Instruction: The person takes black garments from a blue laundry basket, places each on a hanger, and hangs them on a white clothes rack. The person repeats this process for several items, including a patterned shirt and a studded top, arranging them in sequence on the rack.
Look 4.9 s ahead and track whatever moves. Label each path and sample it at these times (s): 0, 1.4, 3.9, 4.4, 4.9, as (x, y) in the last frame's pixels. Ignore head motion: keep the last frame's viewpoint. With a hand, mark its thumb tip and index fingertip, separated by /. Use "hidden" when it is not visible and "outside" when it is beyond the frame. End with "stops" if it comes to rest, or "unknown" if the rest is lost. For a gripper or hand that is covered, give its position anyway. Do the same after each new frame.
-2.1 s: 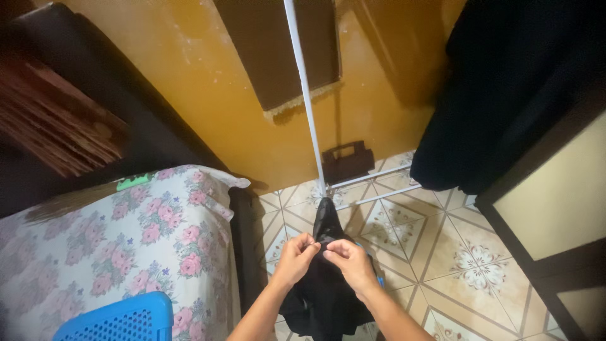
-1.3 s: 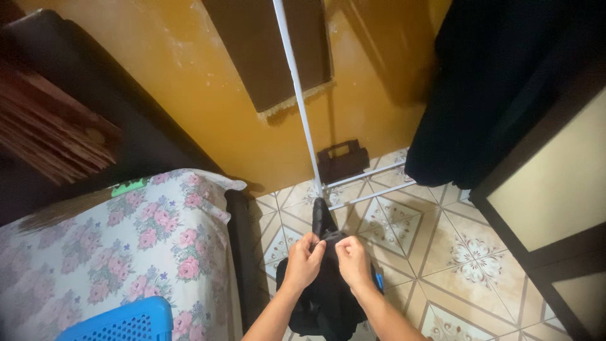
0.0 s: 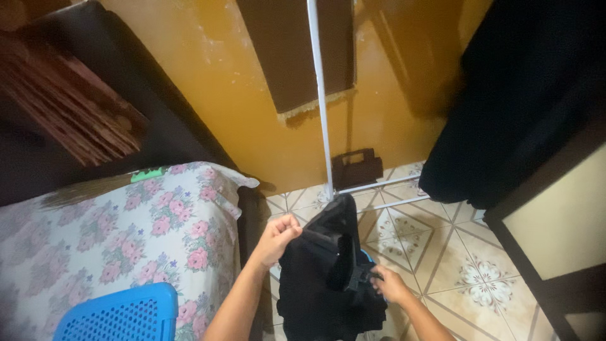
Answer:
black patterned long-sleeved shirt: (324, 279) (324, 260) outside outside outside
black plastic hanger: (360, 278) (323, 207) hidden hidden hidden
left hand: (300, 229)/(294, 235) (270, 243)/(270, 238) unknown
right hand: (368, 278)/(369, 265) (303, 182)/(311, 178) unknown

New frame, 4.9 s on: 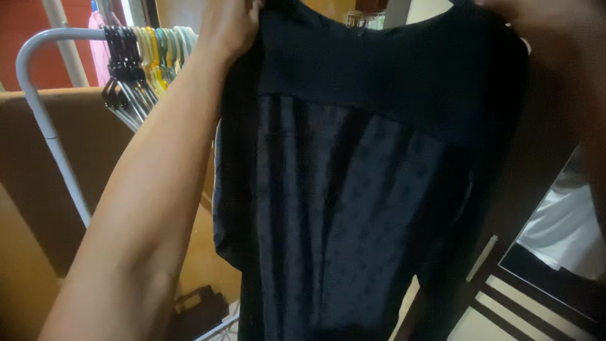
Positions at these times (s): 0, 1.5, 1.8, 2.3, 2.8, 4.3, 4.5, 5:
black patterned long-sleeved shirt: (355, 180) (345, 157) (332, 151) (330, 141) (332, 160) (324, 159) stops
black plastic hanger: hidden (357, 5) (339, 14) (331, 21) (334, 79) (332, 90) stops
left hand: (258, 1)/(259, 1) (324, 24)/(319, 21) (314, 34)/(306, 32) (304, 48)/(295, 42) (310, 93)/(307, 91) (309, 100)/(310, 102) stops
right hand: (470, 9)/outside (405, 39)/(402, 23) (379, 41)/(384, 36) (361, 42)/(367, 43) (355, 88)/(359, 88) (350, 100)/(354, 99) (353, 101)/(358, 102) (346, 100)/(353, 98)

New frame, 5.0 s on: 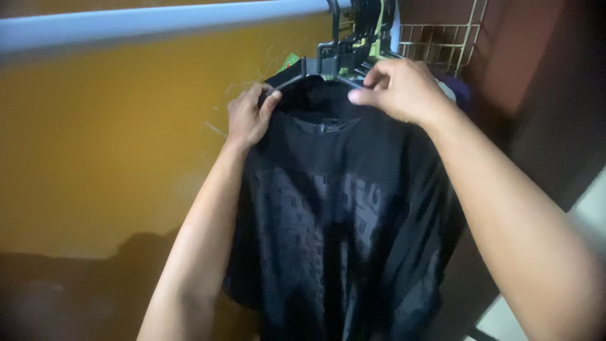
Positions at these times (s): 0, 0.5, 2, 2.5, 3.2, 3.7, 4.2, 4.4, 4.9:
black patterned long-sleeved shirt: (331, 223) (341, 231) hidden hidden hidden hidden hidden hidden hidden
left hand: (275, 96)/(270, 93) (270, 107)/(255, 91) unknown
right hand: (361, 95)/(373, 85) (377, 116)/(384, 89) unknown

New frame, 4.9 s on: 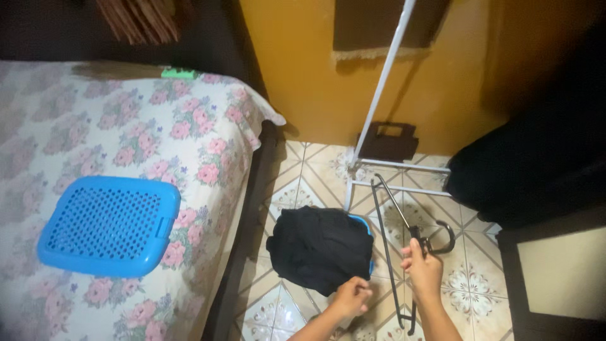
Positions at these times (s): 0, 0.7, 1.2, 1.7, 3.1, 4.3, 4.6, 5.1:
black plastic hanger: (405, 246) (383, 232) (368, 218) (380, 239) (405, 204) (353, 233) (359, 226) (360, 232)
black studded top: (320, 248) (320, 248) (328, 219) (335, 226) (358, 254) (334, 256) (341, 259) (350, 260)
left hand: (369, 292)/(366, 287) (333, 248)/(329, 248) (330, 229)/(323, 226) (375, 264)/(373, 255) (339, 243)/(338, 238) (334, 229)/(339, 233) (342, 236)/(341, 239) (344, 234)/(343, 239)
right hand: (414, 243)/(405, 251) (386, 229)/(382, 235) (370, 217)/(368, 221) (367, 244)/(368, 240) (392, 209)/(390, 205) (344, 243)/(344, 240) (348, 242)/(346, 240) (350, 245)/(350, 246)

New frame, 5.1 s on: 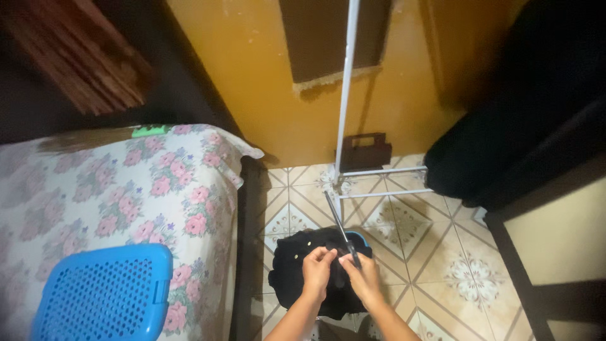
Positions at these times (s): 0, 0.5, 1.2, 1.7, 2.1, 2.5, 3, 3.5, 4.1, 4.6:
black plastic hanger: (349, 246) (350, 257) (359, 252) (362, 251) (363, 248) (372, 231) (359, 223) (391, 216) (391, 202) (373, 233)
black studded top: (333, 279) (336, 277) (339, 274) (340, 282) (335, 280) (336, 274) (332, 271) (348, 263) (358, 264) (348, 272)
left hand: (334, 252)/(334, 256) (341, 253)/(345, 258) (346, 251)/(348, 257) (357, 244)/(352, 249) (353, 234)/(353, 242) (353, 236)/(353, 238) (351, 223)/(347, 231) (362, 232)/(361, 229) (361, 224)/(363, 224) (352, 239)/(351, 238)
right hand: (342, 261)/(342, 262) (345, 264)/(348, 270) (352, 263)/(351, 270) (353, 255)/(350, 263) (353, 249)/(351, 253) (363, 235)/(362, 239) (351, 232)/(351, 239) (376, 227)/(373, 225) (382, 215)/(381, 209) (358, 242)/(357, 241)

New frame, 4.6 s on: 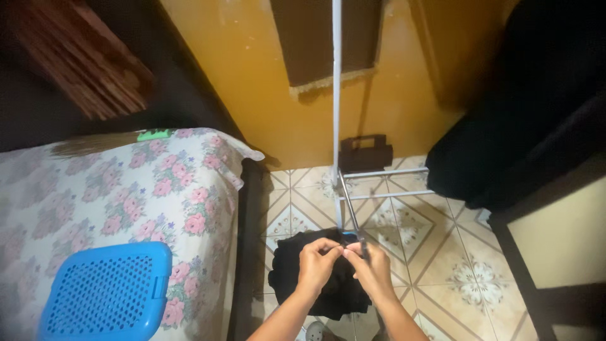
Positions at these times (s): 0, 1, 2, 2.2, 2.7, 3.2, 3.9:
black plastic hanger: (361, 242) (358, 250) (374, 244) (380, 244) (377, 236) (378, 246) (357, 258)
black studded top: (335, 279) (328, 275) (335, 276) (334, 283) (338, 279) (330, 275) (317, 271)
left hand: (340, 247)/(339, 246) (343, 244)/(340, 254) (315, 277)/(309, 252) (300, 285)/(298, 276) (315, 280)/(319, 277) (294, 239)/(293, 240) (287, 236)/(302, 209)
right hand: (346, 250)/(346, 249) (350, 262)/(349, 269) (371, 251)/(368, 241) (371, 251)/(369, 246) (366, 250)/(364, 242) (373, 262)/(375, 260) (357, 256)/(358, 250)

